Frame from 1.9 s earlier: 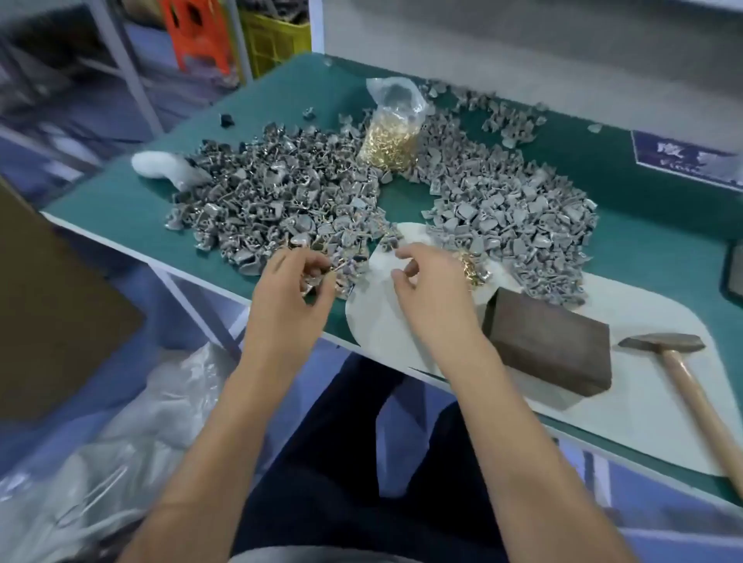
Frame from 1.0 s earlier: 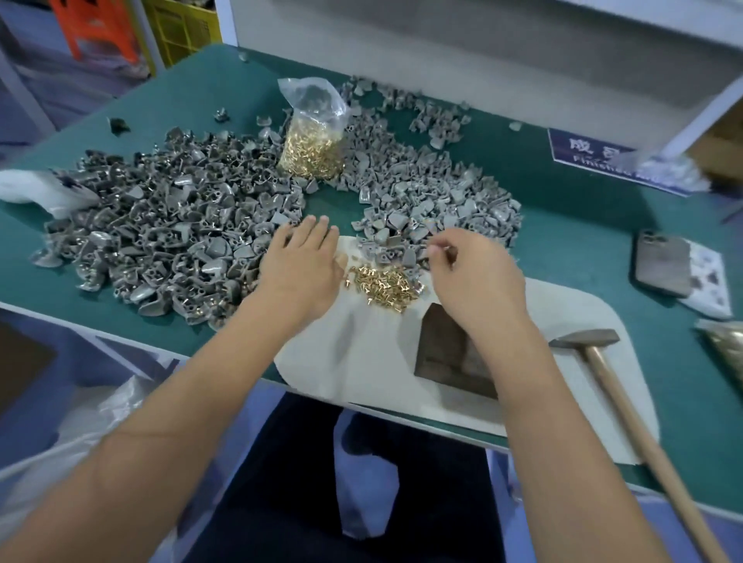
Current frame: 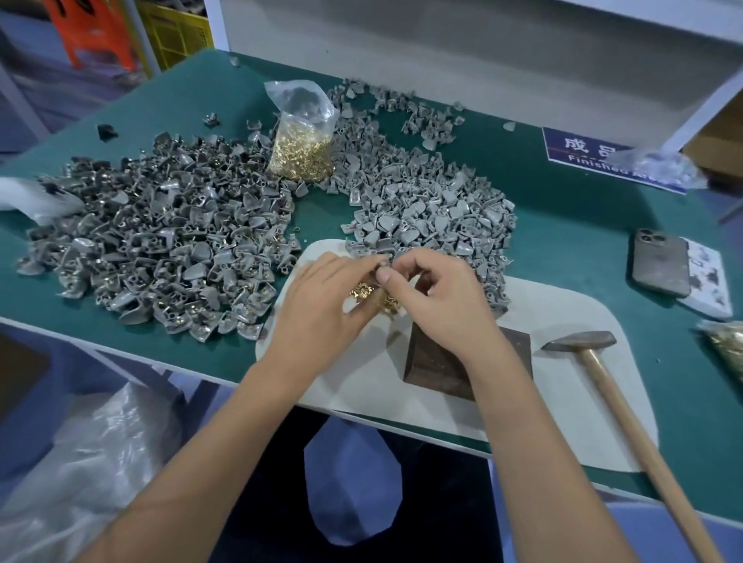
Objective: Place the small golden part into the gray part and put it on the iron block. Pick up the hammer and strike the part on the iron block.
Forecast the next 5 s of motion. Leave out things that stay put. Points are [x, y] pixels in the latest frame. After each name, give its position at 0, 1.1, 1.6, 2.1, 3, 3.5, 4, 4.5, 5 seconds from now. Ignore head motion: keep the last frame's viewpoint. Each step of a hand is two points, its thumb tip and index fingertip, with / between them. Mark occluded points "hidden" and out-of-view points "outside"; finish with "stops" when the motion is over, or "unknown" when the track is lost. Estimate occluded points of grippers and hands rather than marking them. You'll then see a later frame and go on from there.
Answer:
hammer with wooden handle: [598, 371] [598, 371] [598, 371] [598, 371] [598, 371] [598, 371] [598, 371] [598, 366] [574, 359]
small gray plastic part: [383, 263] [281, 249] [385, 253] [481, 344] [474, 354] [473, 352] [471, 349] [481, 352] [482, 351]
small golden rivet: hidden hidden hidden [509, 331] [474, 348] [472, 346] [475, 348] [478, 349] [481, 349]
left hand: [381, 287]/[377, 260] [265, 240]/[300, 257] [383, 261]/[393, 242] [485, 321]/[437, 345] [468, 351]/[472, 349] [466, 354]/[474, 351] [461, 353]/[461, 355] [472, 348]/[474, 349] [475, 347]/[477, 342]
right hand: [381, 271]/[389, 281] [326, 274]/[323, 274] [433, 256]/[430, 262] [521, 345]/[514, 337] [481, 351]/[476, 350] [478, 345]/[478, 345] [483, 344]/[479, 350] [583, 366]/[602, 355] [575, 370]/[559, 368]

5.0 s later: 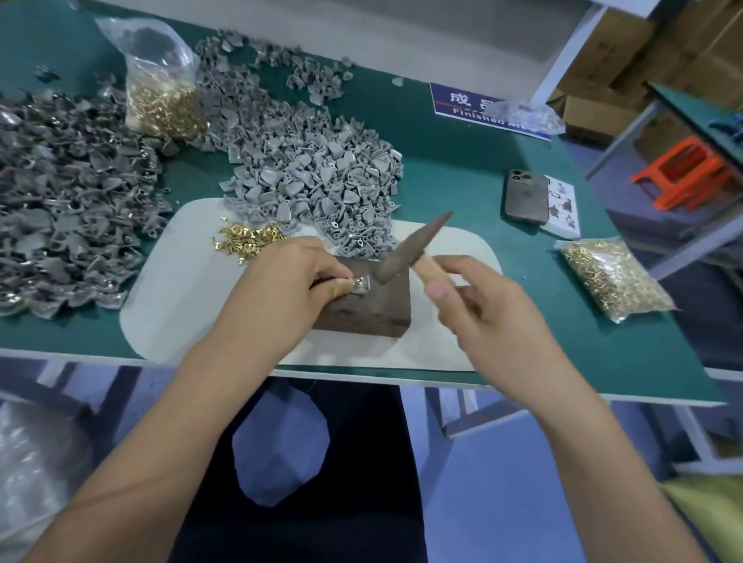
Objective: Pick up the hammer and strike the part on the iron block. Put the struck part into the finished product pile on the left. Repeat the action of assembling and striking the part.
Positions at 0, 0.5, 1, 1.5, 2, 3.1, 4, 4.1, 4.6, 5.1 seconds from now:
hammer with wooden handle: [428, 270] [430, 246] [409, 252] [395, 273] [462, 254] [444, 271] stops
left hand: [354, 280]/[356, 276] [353, 283]/[351, 277] [353, 283]/[349, 274] [349, 282]/[347, 273] [349, 279]/[348, 277] [123, 250]/[117, 234] [297, 216]/[299, 209] [296, 217]/[297, 215] [362, 267]/[342, 277] [339, 289]/[348, 280]
right hand: [434, 282]/[422, 284] [438, 265]/[434, 237] [417, 271]/[413, 246] [404, 289]/[398, 271] [475, 281]/[474, 251] [205, 226]/[218, 235] [340, 214]/[334, 220] [343, 213]/[335, 218] [371, 251]/[370, 256] [359, 278]/[355, 286]

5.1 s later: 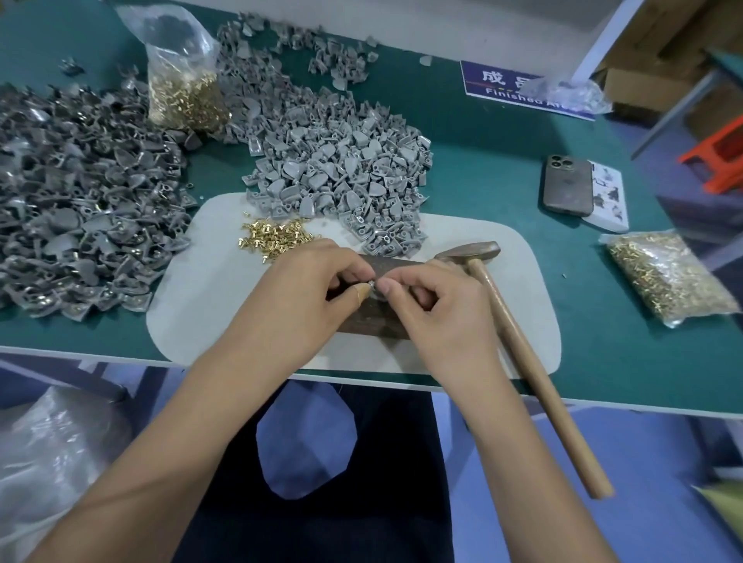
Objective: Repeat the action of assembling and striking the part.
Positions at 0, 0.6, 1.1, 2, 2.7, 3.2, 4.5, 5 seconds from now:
hammer with wooden handle: [485, 282] [485, 282] [485, 282] [471, 264] [461, 264] [430, 287] stops
right hand: [386, 279]/[382, 288] [382, 285]/[377, 287] [385, 287]/[385, 290] [471, 269]/[474, 265] [474, 280]/[472, 283] [437, 307]/[438, 305] [430, 304]/[418, 289] [436, 303]/[426, 287]

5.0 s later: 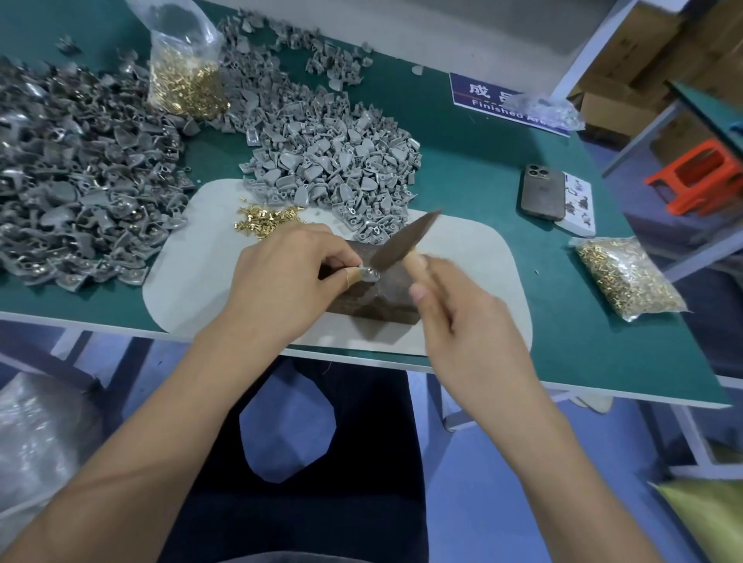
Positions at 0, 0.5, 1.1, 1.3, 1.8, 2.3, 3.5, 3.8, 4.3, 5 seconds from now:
hammer with wooden handle: [417, 266] [443, 238] [436, 244] [417, 272] [422, 269] [416, 271] [444, 244] [450, 243] [405, 276] [412, 275]
right hand: [423, 283]/[414, 269] [440, 263]/[431, 241] [434, 271]/[426, 253] [416, 293]/[414, 290] [426, 286]/[418, 275] [418, 290]/[415, 283] [436, 270]/[432, 251] [446, 270]/[441, 257] [408, 293]/[408, 277] [416, 295]/[417, 291]

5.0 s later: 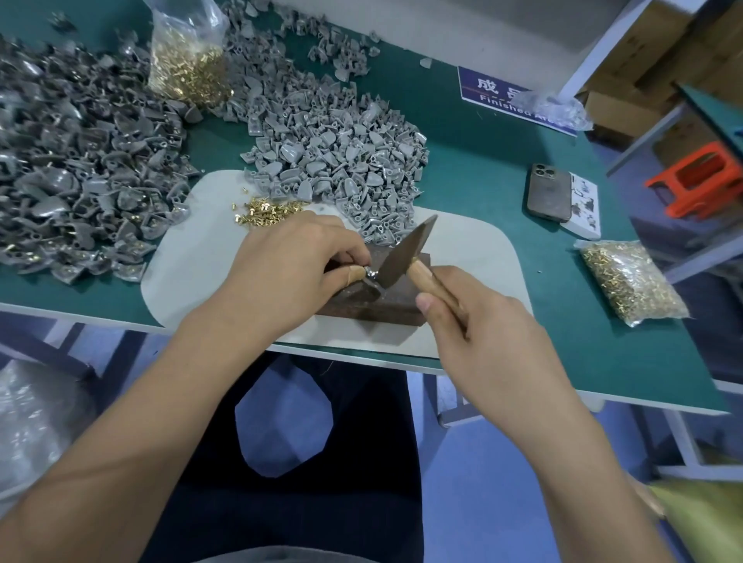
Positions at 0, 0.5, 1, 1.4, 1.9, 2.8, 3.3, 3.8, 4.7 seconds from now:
hammer with wooden handle: [423, 277] [469, 242] [424, 279] [423, 281] [489, 267] [479, 273] stops
small gray plastic part: [373, 280] [375, 277] [372, 277] [371, 278] [323, 245] hidden hidden hidden hidden
small gray plastic part: hidden hidden hidden hidden hidden hidden [299, 180] [271, 212] [291, 231]
small golden rivet: [371, 275] [374, 274] [370, 273] [370, 273] [322, 243] hidden hidden hidden hidden
left hand: [367, 268]/[365, 260] [366, 264]/[365, 259] [367, 267]/[364, 261] [364, 266]/[366, 261] [310, 245]/[307, 242] [211, 213]/[216, 208] [267, 215]/[268, 195] [276, 221]/[275, 212] [280, 230]/[289, 215]
right hand: [425, 297]/[425, 293] [458, 269]/[451, 258] [422, 301]/[423, 306] [422, 300]/[428, 309] [505, 274]/[498, 263] [290, 174]/[322, 199] [297, 186]/[302, 196] [332, 193]/[326, 195] [337, 202]/[332, 198]

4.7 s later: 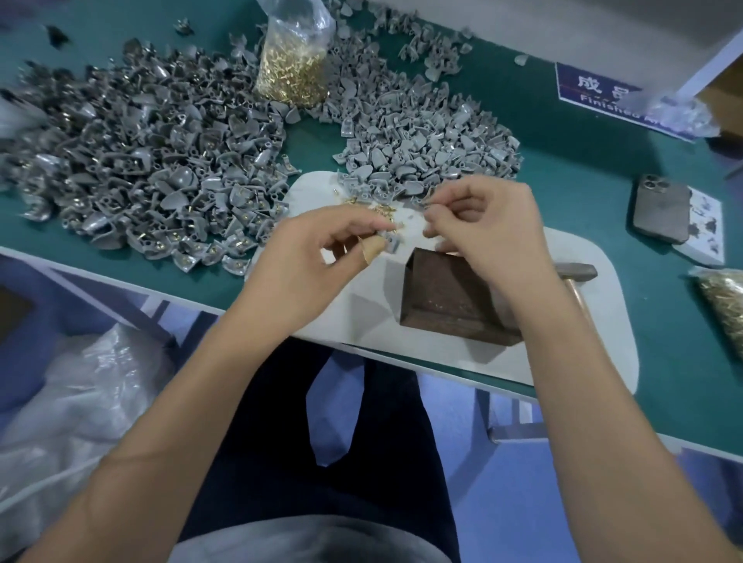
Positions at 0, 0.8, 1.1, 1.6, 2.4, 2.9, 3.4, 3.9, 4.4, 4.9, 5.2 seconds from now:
hammer with wooden handle: [576, 295] [576, 295] [576, 295] [576, 295] [576, 295] [595, 275] [560, 261] [547, 258] [548, 256] [547, 259] [510, 278]
small gray plastic part: [391, 241] [464, 287] [459, 280] [464, 287] [457, 279] [471, 286] [470, 287] [469, 285] [468, 286] [469, 287] [465, 292]
small golden rivet: [424, 207] [466, 281] hidden hidden hidden [470, 283] [469, 283] [468, 283] [467, 284] [468, 285] hidden
left hand: [381, 240]/[391, 226] [457, 282]/[459, 279] [455, 284]/[457, 278] [462, 278]/[457, 273] [452, 279]/[454, 276] [460, 280]/[457, 280] [460, 279]/[456, 277] stops
right hand: [434, 213]/[430, 209] [477, 281]/[467, 282] [478, 271]/[467, 269] [484, 274]/[468, 272] [468, 272]/[460, 271] [604, 280]/[592, 289] [564, 267]/[542, 276] [548, 270]/[533, 256] [548, 271]/[536, 248] [548, 271]/[533, 251] [526, 277]/[511, 259]

